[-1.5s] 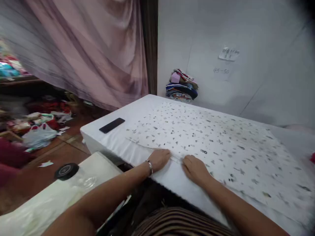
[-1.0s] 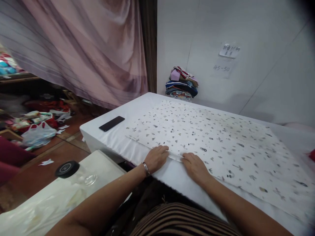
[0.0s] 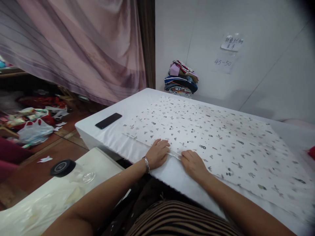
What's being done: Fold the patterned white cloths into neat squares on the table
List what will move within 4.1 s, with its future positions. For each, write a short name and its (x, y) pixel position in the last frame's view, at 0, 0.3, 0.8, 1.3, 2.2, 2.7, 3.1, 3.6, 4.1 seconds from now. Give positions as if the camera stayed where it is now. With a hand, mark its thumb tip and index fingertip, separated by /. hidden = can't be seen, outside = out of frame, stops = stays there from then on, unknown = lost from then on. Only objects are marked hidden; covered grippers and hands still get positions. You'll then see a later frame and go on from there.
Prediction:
patterned white cloth: (206, 134) (206, 133) (206, 134) (205, 132) (201, 130) stops
left hand: (166, 155)/(170, 154) (173, 156)/(174, 156) (174, 157)/(173, 159) (174, 158)/(176, 157) (138, 143)/(144, 140) (143, 136)/(147, 134) (144, 137)/(147, 136) (138, 143)/(145, 139) (137, 140)/(141, 140)
right hand: (182, 160)/(183, 162) (182, 160)/(182, 162) (181, 162)/(181, 163) (182, 161)/(179, 161) (174, 154)/(169, 155) (171, 155)/(168, 154) (171, 156)/(168, 154) (174, 156)/(168, 154) (172, 157)/(166, 156)

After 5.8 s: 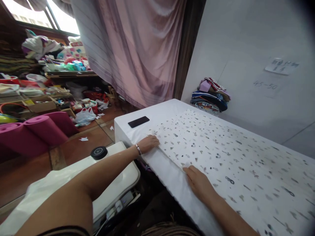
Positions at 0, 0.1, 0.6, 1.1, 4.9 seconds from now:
patterned white cloth: (230, 155) (230, 155) (222, 151) (215, 145) (260, 152)
left hand: (158, 144)/(160, 146) (157, 146)/(159, 147) (157, 146)/(157, 146) (151, 143)/(153, 144) (248, 228)/(279, 235)
right hand: (190, 176)/(182, 172) (190, 178)/(182, 174) (179, 165)/(171, 159) (173, 160)/(165, 157) outside

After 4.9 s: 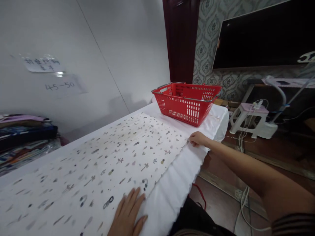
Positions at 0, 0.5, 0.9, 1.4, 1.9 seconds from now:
patterned white cloth: (89, 169) (86, 173) (82, 177) (83, 180) (70, 189)

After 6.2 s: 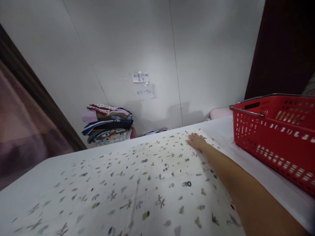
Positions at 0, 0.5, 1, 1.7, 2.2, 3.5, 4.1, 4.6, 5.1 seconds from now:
patterned white cloth: (133, 185) (130, 184) (120, 199) (109, 212) (107, 217) (124, 191) (125, 194) (108, 222) (103, 232)
right hand: (188, 141)/(189, 137) (195, 144)/(196, 139) (205, 159)/(205, 151) (276, 206)/(267, 193) outside outside outside outside outside

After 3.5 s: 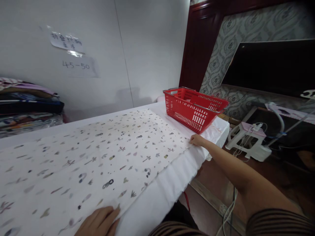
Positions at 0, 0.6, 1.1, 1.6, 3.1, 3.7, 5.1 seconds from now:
patterned white cloth: (83, 157) (85, 158) (77, 170) (75, 172) (83, 161) (84, 158) (89, 153)
right hand: (191, 143)/(191, 143) (190, 144)/(192, 145) (193, 144)/(192, 145) (185, 154)/(177, 151) (186, 152)/(182, 153) (187, 147)/(183, 147) (191, 150)/(186, 150)

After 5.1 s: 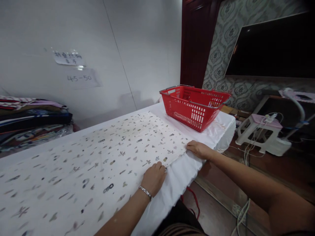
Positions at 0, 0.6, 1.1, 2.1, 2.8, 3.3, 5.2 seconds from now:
patterned white cloth: (88, 161) (86, 162) (85, 163) (89, 160) (88, 161) (87, 166) (94, 168)
left hand: (163, 172)/(163, 172) (159, 169)/(161, 170) (158, 164)/(160, 166) (164, 171)/(164, 172) (166, 171)/(167, 172) (166, 175)/(170, 174) unknown
right hand: (190, 150)/(186, 151) (188, 151)/(187, 151) (188, 151)/(187, 150) (191, 144)/(189, 146) (195, 142)/(194, 143) unknown

